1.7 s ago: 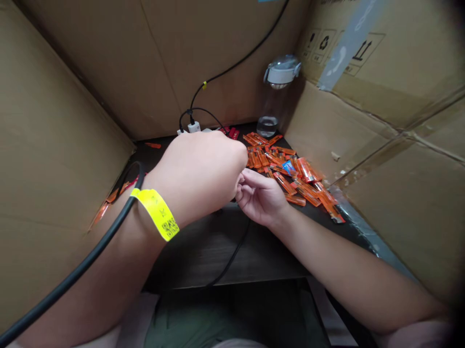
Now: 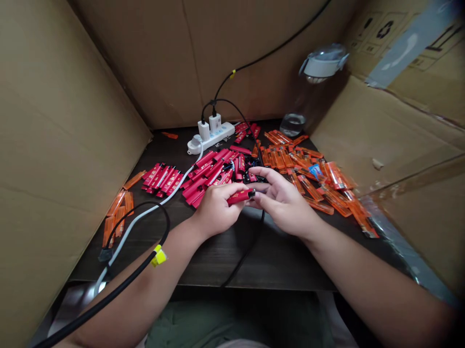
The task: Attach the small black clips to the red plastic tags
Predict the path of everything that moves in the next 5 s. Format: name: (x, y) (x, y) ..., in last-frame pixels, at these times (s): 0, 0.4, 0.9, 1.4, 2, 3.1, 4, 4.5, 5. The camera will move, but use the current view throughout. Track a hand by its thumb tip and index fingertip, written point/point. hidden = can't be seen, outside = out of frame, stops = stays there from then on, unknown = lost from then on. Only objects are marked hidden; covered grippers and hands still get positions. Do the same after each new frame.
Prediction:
red plastic tag: (239, 197) (232, 193) (230, 192) (231, 191) (231, 190) (244, 191) (248, 193) (249, 196) (250, 197)
small black clip: (251, 193) (242, 185) (240, 180) (239, 179) (239, 178) (256, 184) (255, 191) stops
left hand: (247, 199)/(253, 194) (247, 191)/(248, 187) (250, 187)/(246, 197) (248, 186)/(244, 195) (251, 185)/(247, 195) (258, 195)/(254, 188) (256, 197)/(264, 189) (261, 203)/(268, 196) (264, 205)/(270, 199)
right hand: (249, 194)/(250, 173) (251, 190)/(248, 182) (248, 193)/(249, 188) (247, 193)/(247, 189) (249, 190)/(249, 188) (265, 189)/(262, 183) (257, 193)/(257, 195) (258, 196)/(260, 199) (261, 197)/(261, 202)

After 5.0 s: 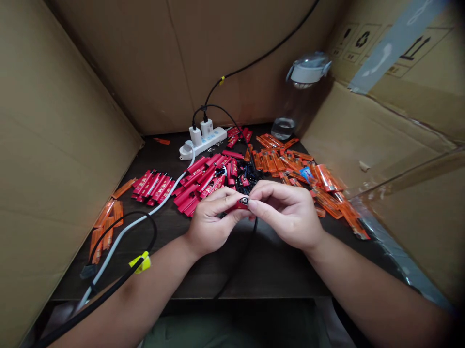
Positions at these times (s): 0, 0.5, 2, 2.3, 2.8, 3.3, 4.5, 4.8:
red plastic tag: (240, 204) (239, 204) (210, 179) (211, 179) (215, 182) (227, 192) (234, 198) (235, 198)
small black clip: hidden hidden hidden hidden (247, 205) (239, 193) (242, 196) (243, 196)
left hand: (253, 212)/(259, 205) (252, 209)/(254, 204) (224, 181)/(223, 186) (223, 180)/(223, 185) (227, 184)/(226, 187) (238, 197)/(236, 185) (238, 201)/(246, 198) (242, 204)/(247, 200)
right hand: (249, 204)/(250, 209) (249, 202)/(254, 204) (250, 185)/(248, 184) (249, 188)/(247, 184) (245, 208)/(245, 206) (242, 201)/(241, 197) stops

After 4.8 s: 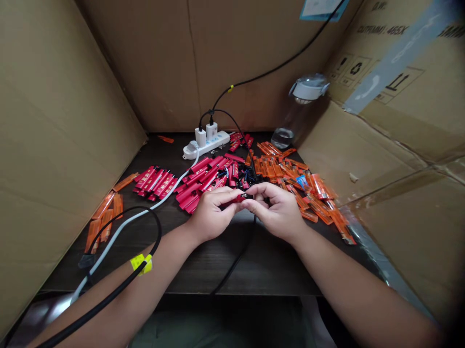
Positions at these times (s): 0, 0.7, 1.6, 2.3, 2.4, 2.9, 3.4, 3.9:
red plastic tag: (238, 198) hidden (224, 212) (225, 211) (227, 209) (228, 214) (230, 215) hidden
small black clip: (246, 196) (243, 192) (255, 193) (253, 190) (252, 191) (247, 194) (242, 199) hidden
left hand: (245, 203)/(249, 200) (237, 190)/(228, 205) (233, 186)/(235, 209) (236, 189)/(239, 204) (235, 188)/(240, 206) (238, 192)/(243, 216) (241, 193)/(245, 222) (245, 199)/(241, 225)
right hand: (243, 201)/(245, 195) (251, 197)/(244, 188) (258, 187)/(251, 192) (256, 189)/(251, 188) (255, 192)/(250, 187) (250, 197)/(243, 193) (244, 202)/(234, 198) (244, 207)/(239, 209)

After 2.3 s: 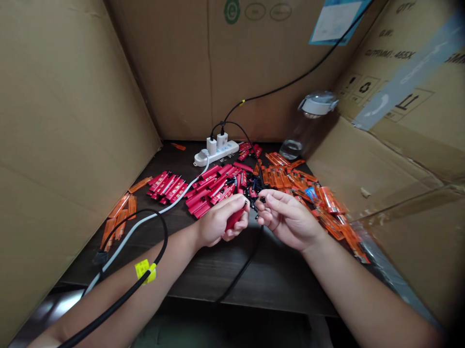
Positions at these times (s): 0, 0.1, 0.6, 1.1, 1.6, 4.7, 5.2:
red plastic tag: (235, 217) (236, 216) (237, 221) (239, 222) hidden (230, 206) hidden
small black clip: (262, 199) (262, 200) (257, 202) (251, 207) hidden hidden hidden
left hand: (246, 197)/(248, 211) (245, 196)/(248, 214) (248, 200)/(251, 224) (250, 201)/(253, 230) (254, 207)/(249, 232) (234, 186)/(228, 214) (212, 177)/(214, 178)
right hand: (265, 198)/(261, 197) (265, 201)/(259, 196) (260, 205)/(253, 201) (254, 210)/(243, 205) (253, 215)/(249, 216) unknown

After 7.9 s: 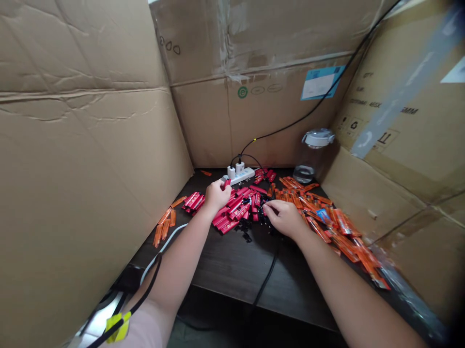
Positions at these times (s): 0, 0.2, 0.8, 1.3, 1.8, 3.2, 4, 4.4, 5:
red plastic tag: (226, 184) (214, 189) (214, 195) (226, 201) (231, 203) (250, 205) (252, 207) (236, 199) (235, 201)
small black clip: hidden hidden hidden hidden hidden (258, 205) (259, 203) (281, 206) (273, 228)
left hand: (230, 186)/(227, 192) (221, 189)/(222, 193) (224, 188)/(219, 201) (236, 195)/(228, 207) (241, 199)/(233, 210) (252, 207)/(256, 204) (255, 210)/(257, 208) (242, 198)/(244, 200) (242, 197)/(243, 200)
right hand: (265, 206)/(263, 210) (267, 205)/(264, 209) (255, 223)/(251, 222) (253, 229)/(249, 224) (256, 217)/(254, 219) (259, 210)/(260, 206) (261, 206)/(261, 203) (279, 197)/(279, 199) (278, 230)/(269, 230)

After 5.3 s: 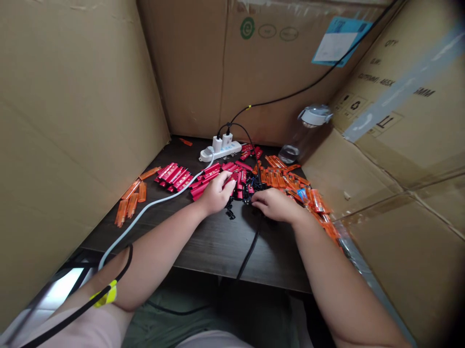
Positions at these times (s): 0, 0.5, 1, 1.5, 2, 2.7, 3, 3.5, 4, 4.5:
red plastic tag: (227, 181) (235, 191) (231, 184) (231, 183) (234, 187) (235, 188) (235, 188) (237, 189) (237, 190) (236, 194)
small black clip: (251, 201) (246, 193) (248, 190) (246, 188) (248, 185) (248, 185) (249, 184) (248, 185) (244, 188) (244, 189)
left hand: (236, 182)/(235, 184) (253, 200)/(242, 198) (246, 187)/(241, 189) (246, 185)/(241, 187) (245, 189)/(243, 187) (245, 191)/(241, 190) (247, 191)/(242, 191) (246, 192)/(243, 191) (246, 193)/(246, 190) (246, 195)/(248, 191)
right hand: (255, 203)/(252, 205) (249, 198)/(244, 199) (251, 193)/(247, 194) (248, 191)/(246, 190) (252, 185)/(250, 187) (252, 183)/(250, 186) (255, 183)/(252, 185) (251, 184)/(250, 188) (244, 190)/(244, 192) (248, 195)/(244, 197)

